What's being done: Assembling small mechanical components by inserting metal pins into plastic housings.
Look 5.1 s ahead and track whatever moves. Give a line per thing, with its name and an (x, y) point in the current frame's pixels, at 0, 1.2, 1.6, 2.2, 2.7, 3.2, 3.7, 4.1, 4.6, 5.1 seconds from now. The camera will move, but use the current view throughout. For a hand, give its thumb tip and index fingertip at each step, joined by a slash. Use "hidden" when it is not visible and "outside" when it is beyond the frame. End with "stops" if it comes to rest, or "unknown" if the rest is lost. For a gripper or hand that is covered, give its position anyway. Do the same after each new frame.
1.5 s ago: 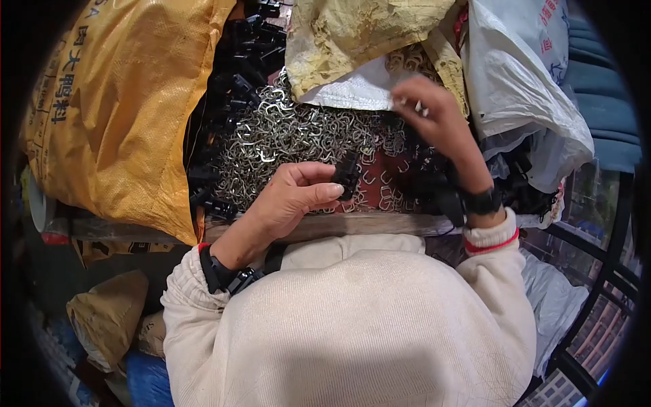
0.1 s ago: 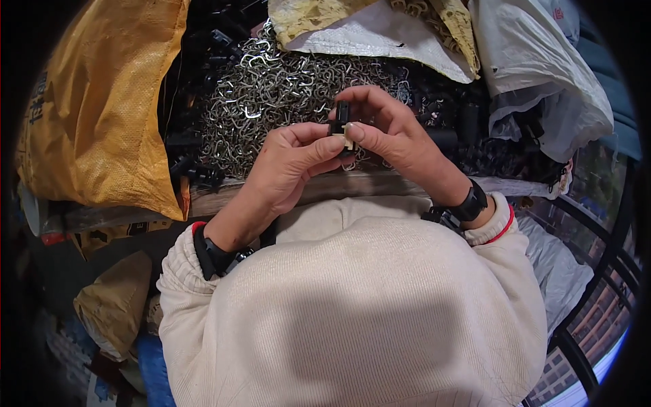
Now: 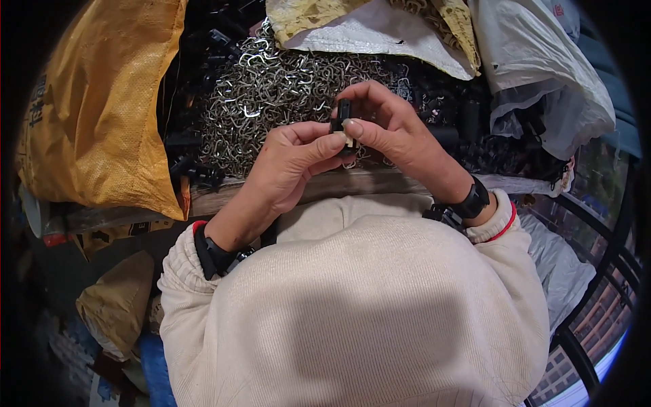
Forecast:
black plastic housing: (343, 120) (346, 128) (327, 124) (337, 118) (321, 104) (328, 110) (338, 104) (342, 114) (353, 115) (348, 114)
small brass metal piece: (348, 136) (346, 132) (325, 122) (337, 118) (319, 104) (324, 112) (333, 107) (336, 112) (341, 122) (335, 121)
left hand: (336, 133)/(345, 131) (337, 130)/(347, 131) (318, 122)/(328, 122) (326, 116)/(345, 113) (304, 106)/(320, 100) (314, 112)/(325, 103) (326, 112)/(336, 100) (331, 117)/(341, 110) (338, 123)/(352, 125) (336, 126)/(346, 123)
right hand: (349, 126)/(340, 103) (441, 91)/(446, 78) (429, 88)/(430, 90) (380, 96)/(382, 90) (343, 112)/(347, 106) (360, 99)/(357, 97) (359, 107)/(349, 88) (352, 119)/(351, 92) (351, 135)/(356, 80) (346, 138)/(349, 85)

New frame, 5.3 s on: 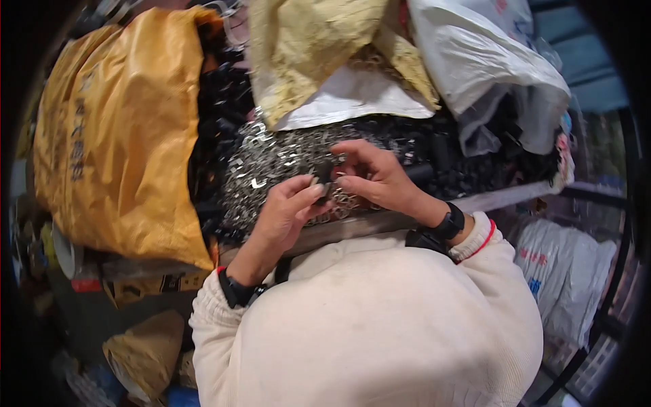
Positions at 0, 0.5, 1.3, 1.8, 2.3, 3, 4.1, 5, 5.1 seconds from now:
black plastic housing: (323, 177) (312, 174) (331, 173) (337, 182) (334, 184) (328, 184) (329, 177) (322, 166) (321, 164)
black plastic cylindrical sleeve: hidden hidden (518, 140) (351, 163) (352, 175) (350, 183) (347, 180) (332, 193) (336, 183)
left hand: (319, 185)/(328, 178) (304, 180)/(311, 169) (319, 179)/(327, 159) (324, 191)/(338, 172) (320, 189)/(336, 169) (317, 187)/(323, 181) (320, 172)/(328, 170) (316, 179)/(323, 165) (319, 177)/(325, 159)
right hand: (340, 184)/(335, 148) (472, 125)/(476, 119) (508, 131)/(510, 125) (352, 170)/(349, 143) (352, 184)/(339, 157) (342, 196)/(338, 174) (338, 178)/(338, 168) (333, 231)/(294, 165) (337, 221)/(302, 154)

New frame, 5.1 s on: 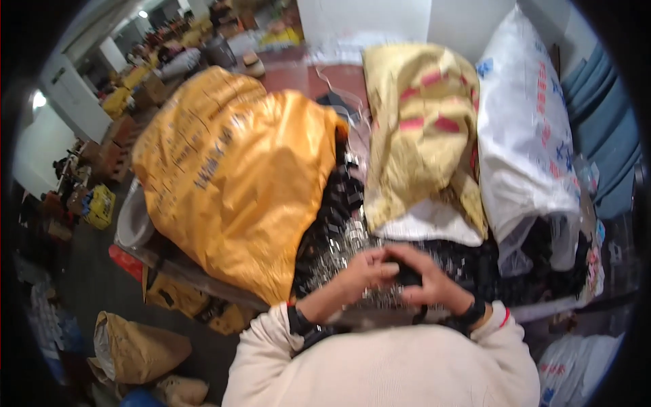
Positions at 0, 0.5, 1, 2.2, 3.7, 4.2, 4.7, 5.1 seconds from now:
black plastic cylindrical sleeve: (406, 274) (410, 260) (425, 270) hidden hidden hidden hidden hidden
black plastic housing: hidden hidden hidden (300, 234) (387, 262) stops
left hand: (395, 268)/(400, 257) (404, 262)/(406, 245) (415, 273)/(419, 258) (305, 236)/(305, 228) (402, 273)/(402, 267) stops
right hand: (401, 297)/(390, 248) (416, 273)/(396, 229) (421, 284)/(411, 258) (432, 275)/(430, 268) (403, 265)/(401, 257) (404, 263)/(401, 260) (406, 266)/(404, 263) (409, 266)/(406, 259)

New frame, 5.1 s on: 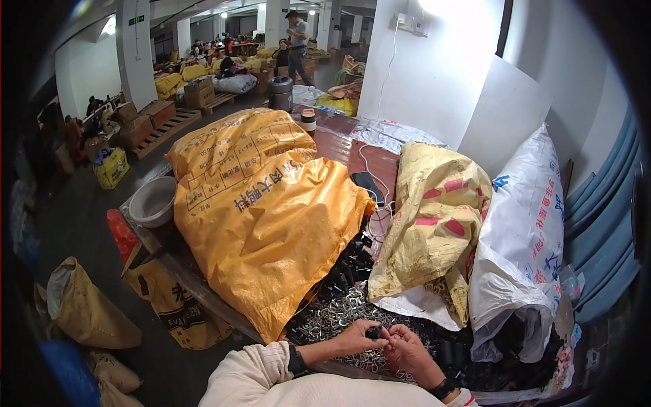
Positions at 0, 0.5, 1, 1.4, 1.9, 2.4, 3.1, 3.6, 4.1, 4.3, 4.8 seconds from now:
black plastic housing: (373, 333) (373, 334) (373, 334) (373, 334) (373, 330) (383, 335) (383, 344) (382, 351) (377, 344) stops
left hand: (387, 341)/(388, 339) (385, 344)/(384, 342) (386, 344)/(383, 343) (386, 342)/(383, 342) (387, 338)/(386, 336) (381, 328)/(387, 330) (380, 336)/(387, 342) (379, 347)/(385, 351) (369, 341)/(377, 345) stops
right hand: (394, 339)/(392, 332) (392, 341)/(389, 333) (393, 340)/(390, 333) (393, 338)/(389, 333) (395, 337)/(392, 340) (393, 340)/(396, 339) (390, 349)/(393, 345) (386, 354)/(391, 350) (390, 353)/(391, 346) stops

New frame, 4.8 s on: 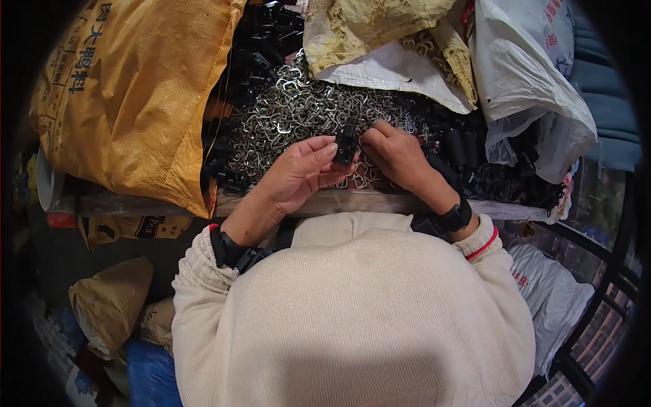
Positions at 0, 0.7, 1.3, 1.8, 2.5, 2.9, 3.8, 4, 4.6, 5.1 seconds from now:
black plastic housing: (346, 146) (361, 126) (358, 127) (357, 129) (364, 137) (363, 143) (346, 139) (353, 133) (362, 150) (364, 140)
small brass metal piece: hidden hidden hidden hidden hidden hidden hidden (418, 92) (368, 151) (362, 144)
left hand: (332, 146)/(345, 144) (351, 135)/(360, 128) (345, 133)/(356, 128) (348, 137)/(360, 129) (349, 140)/(361, 137) (352, 144)/(359, 143) (337, 147)/(344, 139) (345, 141)/(352, 133) (354, 147)/(361, 144) (356, 149)/(363, 146)
right hand: (370, 147)/(369, 140) (381, 123)/(376, 130) (378, 135)/(376, 139) (383, 133)/(383, 140) (381, 139)/(385, 137) (376, 147)/(380, 143) (420, 62)/(428, 64) (418, 86)/(422, 96) (376, 144)/(370, 146) (369, 147)/(378, 141)

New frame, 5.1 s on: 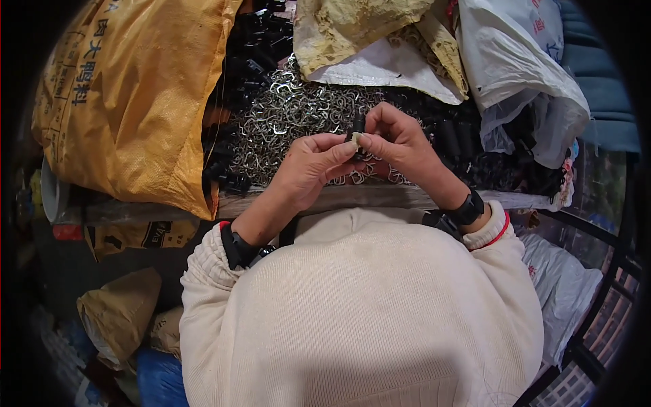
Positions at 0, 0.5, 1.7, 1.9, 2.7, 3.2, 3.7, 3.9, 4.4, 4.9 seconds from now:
black plastic housing: (357, 135) (351, 142) (352, 123) (351, 122) (349, 127) (349, 133) (349, 138) (352, 136) (364, 146) (369, 154)
small brass metal piece: (356, 139) (351, 145) (352, 126) (351, 128) (353, 131) (348, 135) (348, 141) (348, 139) (358, 145) hidden
left hand: (350, 144)/(357, 141) (344, 145)/(353, 142) (348, 131)/(353, 127) (349, 132)/(354, 128) (347, 132)/(354, 128) (343, 140)/(348, 134) (339, 144)/(345, 135) (341, 143)/(346, 136) (348, 141)/(357, 149) (357, 151)/(368, 160)
right hand: (363, 142)/(372, 135) (407, 111)/(412, 106) (365, 139)/(366, 148) (362, 130)/(362, 124) (371, 123)/(371, 114) (364, 129)/(364, 118) (368, 138)/(361, 133) (364, 133)/(361, 121) (363, 162)/(379, 141) (363, 170)/(385, 152)

